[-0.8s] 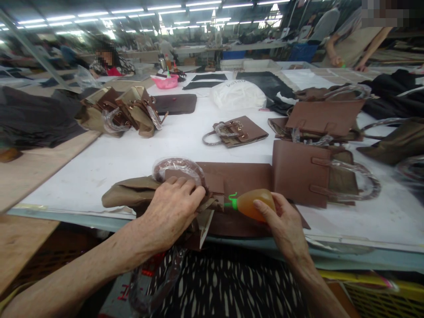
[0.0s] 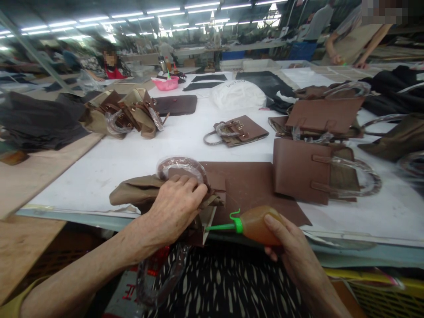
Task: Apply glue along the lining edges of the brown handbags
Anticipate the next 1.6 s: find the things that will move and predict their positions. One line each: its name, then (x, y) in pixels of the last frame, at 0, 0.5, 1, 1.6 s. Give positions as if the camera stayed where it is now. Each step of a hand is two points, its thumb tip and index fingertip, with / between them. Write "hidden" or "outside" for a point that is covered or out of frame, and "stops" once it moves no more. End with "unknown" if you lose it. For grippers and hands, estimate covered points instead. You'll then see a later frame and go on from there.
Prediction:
right hand: (265, 215)/(259, 219) (263, 220)/(256, 226) (262, 220)/(255, 225) (263, 227)/(269, 216)

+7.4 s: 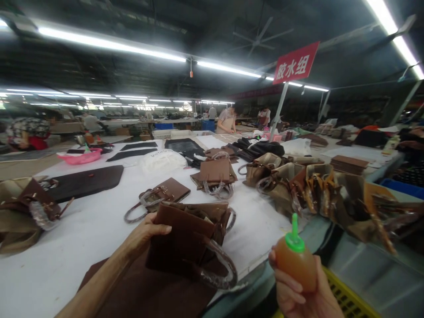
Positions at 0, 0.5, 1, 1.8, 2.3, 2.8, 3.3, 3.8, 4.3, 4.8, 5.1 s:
amber glue bottle with green nozzle: (295, 261) (227, 215) (152, 223) (203, 238) (209, 239) (219, 215) (190, 210) (176, 191) (183, 192) (149, 229) (139, 228)
brown handbag with olive lining: (189, 238) (160, 278) outside outside outside outside (115, 286) (109, 286) (112, 296) outside outside
right hand: (302, 256)/(280, 248) (219, 217)/(210, 214) (164, 212)/(137, 224) (211, 227)/(190, 235) (213, 227)/(193, 233) (221, 212)/(200, 208) (199, 202)/(177, 204) (186, 184)/(164, 188) (192, 184)/(174, 187) (153, 212)/(142, 222) (142, 212)/(135, 220)

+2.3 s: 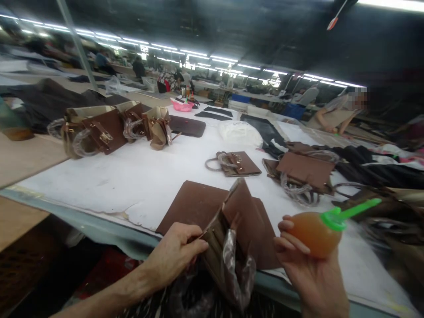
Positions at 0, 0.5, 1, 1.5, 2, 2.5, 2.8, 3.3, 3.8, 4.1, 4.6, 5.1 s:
amber glue bottle with green nozzle: (314, 234) (383, 230) (318, 197) (298, 169) (299, 174) (270, 188) (263, 182) (266, 184) (266, 188) (269, 189) (297, 209) (330, 233)
brown handbag with olive lining: (229, 243) (250, 233) (229, 208) (229, 206) (226, 212) (202, 202) (198, 202) (202, 205) (205, 199) (211, 192) (202, 198) (196, 225)
left hand: (206, 244)/(199, 257) (229, 187)/(214, 193) (204, 176)/(199, 181) (224, 189)/(248, 190) (190, 234)/(195, 240) (165, 176)/(167, 182) (161, 191)/(173, 176) (203, 187)/(197, 180) (204, 180)/(194, 176) (196, 176)/(199, 180) (211, 156)/(209, 160) (214, 190)/(216, 193)
right hand: (324, 227)/(295, 217) (379, 226)/(345, 204) (332, 196)/(306, 183) (311, 168)/(287, 159) (317, 171)/(289, 164) (280, 176)/(261, 178) (274, 171)/(257, 173) (278, 173)/(259, 175) (276, 175)/(253, 183) (279, 178)/(257, 184) unknown

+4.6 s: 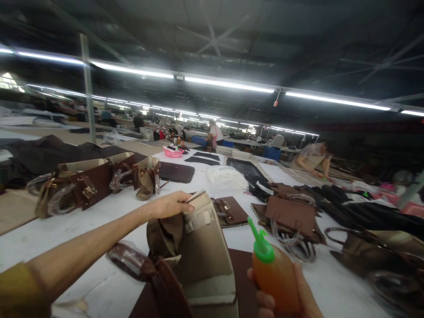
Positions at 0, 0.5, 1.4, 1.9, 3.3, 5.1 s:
amber glue bottle with green nozzle: (281, 271) (319, 301) (284, 267) (282, 274) (290, 302) outside
brown handbag with olive lining: (185, 265) (176, 308) (177, 306) (176, 311) outside outside
left hand: (195, 212)/(194, 215) (198, 252)/(201, 255) (202, 256)/(206, 259) (202, 256)/(207, 260) (206, 262)/(211, 262) (209, 266)/(213, 264)

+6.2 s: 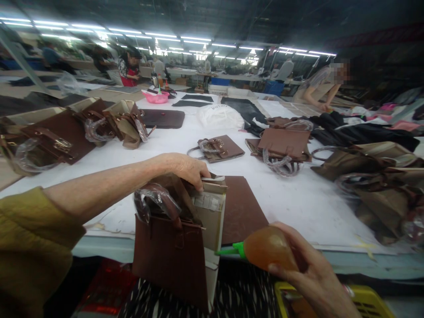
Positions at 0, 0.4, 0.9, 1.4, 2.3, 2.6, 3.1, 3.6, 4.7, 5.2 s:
amber glue bottle with green nozzle: (268, 249) (285, 234) (257, 203) (245, 197) (245, 209) (245, 203) (248, 213) (245, 220) (245, 222) (245, 233)
brown handbag with olive lining: (179, 238) (172, 215) (179, 202) (177, 205) (173, 215) (172, 216) (169, 224) stops
left hand: (200, 190)/(205, 190) (197, 164)/(197, 163) (199, 188)/(201, 181) (198, 186)/(201, 183) (191, 195)/(196, 192) (191, 197)/(195, 193) (188, 205)/(193, 202) (187, 209)/(194, 205) (188, 210)/(193, 208) (188, 210)/(193, 208)
right hand: (270, 261)/(270, 227) (289, 230)/(276, 218) (259, 202)/(262, 193) (244, 197)/(252, 188) (245, 206)/(250, 200) (244, 203)/(252, 195) (247, 210)/(251, 205) (245, 217)/(249, 210) (245, 219)/(248, 215) (245, 229)/(246, 221)

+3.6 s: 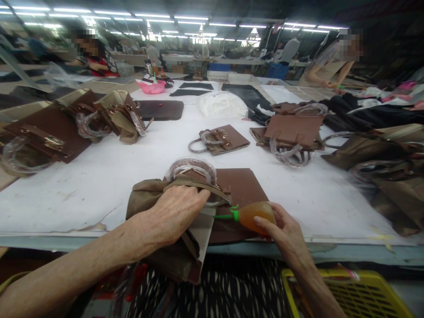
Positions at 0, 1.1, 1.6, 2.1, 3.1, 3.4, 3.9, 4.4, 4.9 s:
amber glue bottle with green nozzle: (256, 217) (256, 219) (256, 231) (259, 240) (263, 257) (258, 257) (257, 259) (264, 270) (259, 277)
right hand: (256, 215)/(259, 206) (256, 216)/(258, 211) (256, 227)/(256, 218) (259, 237)/(259, 225) (263, 257)/(264, 237) (259, 256)/(260, 235) (260, 257)/(258, 240) (266, 264)/(258, 260) (264, 267)/(254, 271)

